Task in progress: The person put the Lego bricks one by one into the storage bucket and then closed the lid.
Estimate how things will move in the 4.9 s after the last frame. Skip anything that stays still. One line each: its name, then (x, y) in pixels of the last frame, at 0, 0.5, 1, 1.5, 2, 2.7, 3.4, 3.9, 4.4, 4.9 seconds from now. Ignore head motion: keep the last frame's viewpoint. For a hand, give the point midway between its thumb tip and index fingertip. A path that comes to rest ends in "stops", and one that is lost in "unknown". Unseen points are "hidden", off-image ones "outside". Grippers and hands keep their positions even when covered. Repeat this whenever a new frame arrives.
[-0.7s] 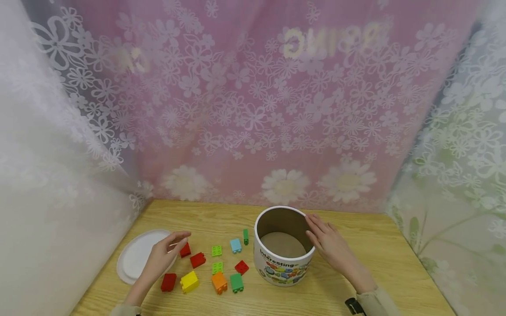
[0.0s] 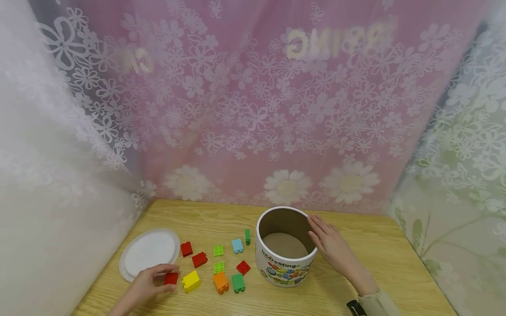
red Lego brick: (171, 280) (170, 282) (173, 262) (192, 240) (215, 228) (244, 218) (280, 218) (295, 223) (297, 226) (297, 241)
left hand: (185, 276) (184, 283) (186, 261) (205, 239) (227, 228) (256, 217) (291, 218) (306, 224) (308, 226) (306, 215)

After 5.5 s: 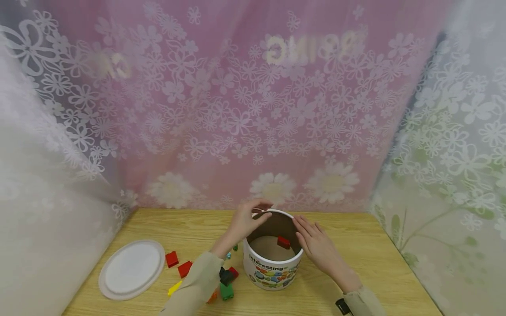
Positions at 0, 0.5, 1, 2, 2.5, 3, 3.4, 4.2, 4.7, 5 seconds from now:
red Lego brick: (172, 259) (172, 259) (172, 259) (172, 259) (173, 256) (177, 246) (184, 237) (211, 223) (234, 218) (249, 219)
left hand: (277, 209) (247, 208) (212, 217) (183, 255) (184, 256) (188, 245) (194, 236) (221, 221) (245, 218) (260, 217)

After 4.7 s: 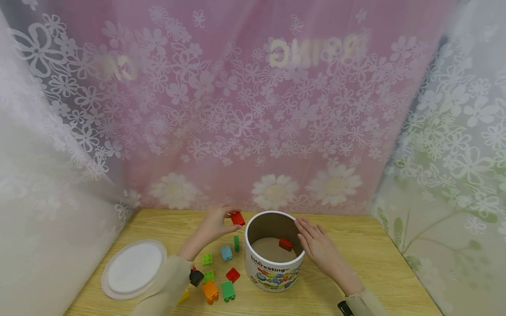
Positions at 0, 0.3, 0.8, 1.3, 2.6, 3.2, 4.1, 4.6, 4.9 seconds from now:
red Lego brick: (237, 219) (252, 219) (268, 224) (273, 227) hidden hidden hidden hidden hidden
left hand: (247, 219) (262, 218) (278, 224) (283, 227) (268, 210) (245, 209) (214, 232) (207, 249) (202, 260)

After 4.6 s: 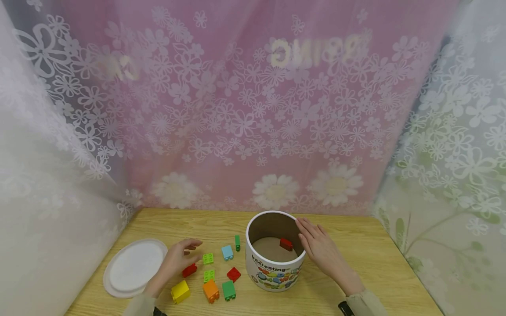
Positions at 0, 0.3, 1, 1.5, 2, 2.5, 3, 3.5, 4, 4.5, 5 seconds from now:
red Lego brick: (189, 269) (189, 269) (187, 266) (194, 253) (204, 240) (216, 231) (227, 228) (247, 223) (262, 223) (271, 226) (272, 229)
left hand: (208, 249) (203, 260) (200, 266) (205, 252) (215, 239) (227, 231) (239, 227) (258, 223) (273, 223) (281, 226) (282, 228)

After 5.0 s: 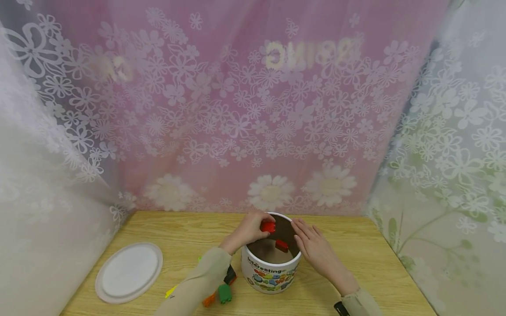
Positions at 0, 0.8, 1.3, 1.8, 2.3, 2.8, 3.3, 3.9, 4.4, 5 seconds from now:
red Lego brick: (269, 227) (267, 241) stops
yellow Lego brick: (171, 291) (171, 291) (171, 291) (171, 291) (171, 291) (171, 291) (171, 291) (171, 291) (173, 291) (185, 260)
left hand: (278, 227) (271, 211) (259, 208) (243, 210) (231, 217) (214, 231) (203, 255) (191, 285) (188, 285) (199, 256)

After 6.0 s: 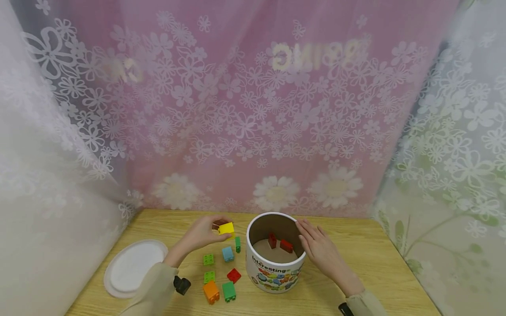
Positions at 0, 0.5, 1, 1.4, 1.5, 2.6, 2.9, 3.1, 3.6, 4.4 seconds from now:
yellow Lego brick: (226, 229) (248, 225) (264, 225) (265, 228) (266, 228) hidden hidden hidden hidden hidden
left hand: (238, 229) (260, 224) (274, 224) (277, 226) (277, 227) (252, 215) (246, 218) (241, 223) (227, 238) (218, 260)

